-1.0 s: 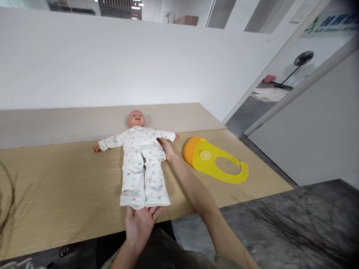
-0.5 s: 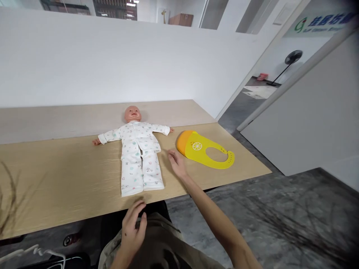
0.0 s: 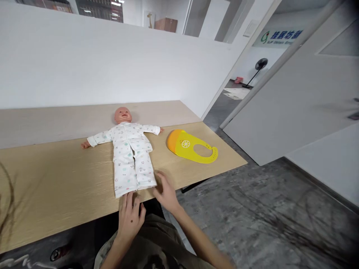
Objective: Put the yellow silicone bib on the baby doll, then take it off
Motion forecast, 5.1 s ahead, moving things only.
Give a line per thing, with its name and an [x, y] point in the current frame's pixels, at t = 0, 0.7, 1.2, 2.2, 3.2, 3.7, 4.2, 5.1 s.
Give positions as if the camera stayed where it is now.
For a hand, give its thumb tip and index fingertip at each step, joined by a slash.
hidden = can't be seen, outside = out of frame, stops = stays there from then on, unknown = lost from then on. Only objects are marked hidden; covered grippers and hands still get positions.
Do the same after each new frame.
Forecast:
yellow silicone bib: [187, 145] [187, 145] [187, 145] [187, 145] [187, 145] [188, 146] [182, 159] [180, 159]
left hand: [138, 203]/[140, 197] [138, 204]/[144, 193] [139, 204]/[142, 191] [145, 202]/[148, 187] [141, 208]/[143, 191] [140, 208]/[143, 191] [140, 208]/[143, 190] [145, 215]/[146, 196]
right hand: [155, 187]/[156, 174] [149, 182]/[149, 172] [149, 187]/[144, 175] [170, 173]/[170, 163] [148, 159]/[152, 149] [172, 151]/[174, 146] [180, 174]/[179, 171] [205, 155]/[207, 152]

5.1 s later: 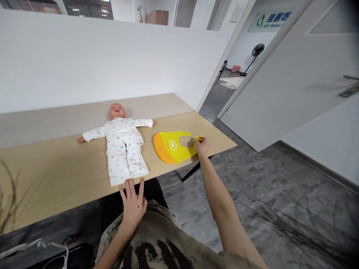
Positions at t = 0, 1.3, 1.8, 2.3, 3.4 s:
yellow silicone bib: [174, 147] [194, 203] [162, 168] [123, 122] [124, 129]
left hand: [142, 195]/[141, 179] [143, 181]/[148, 179] [133, 162]/[138, 156] [107, 115]/[106, 112] [112, 119]/[110, 118]
right hand: [196, 140]/[199, 138] [200, 130]/[200, 125] [173, 109]/[176, 109] [135, 77]/[134, 74] [130, 108]/[130, 105]

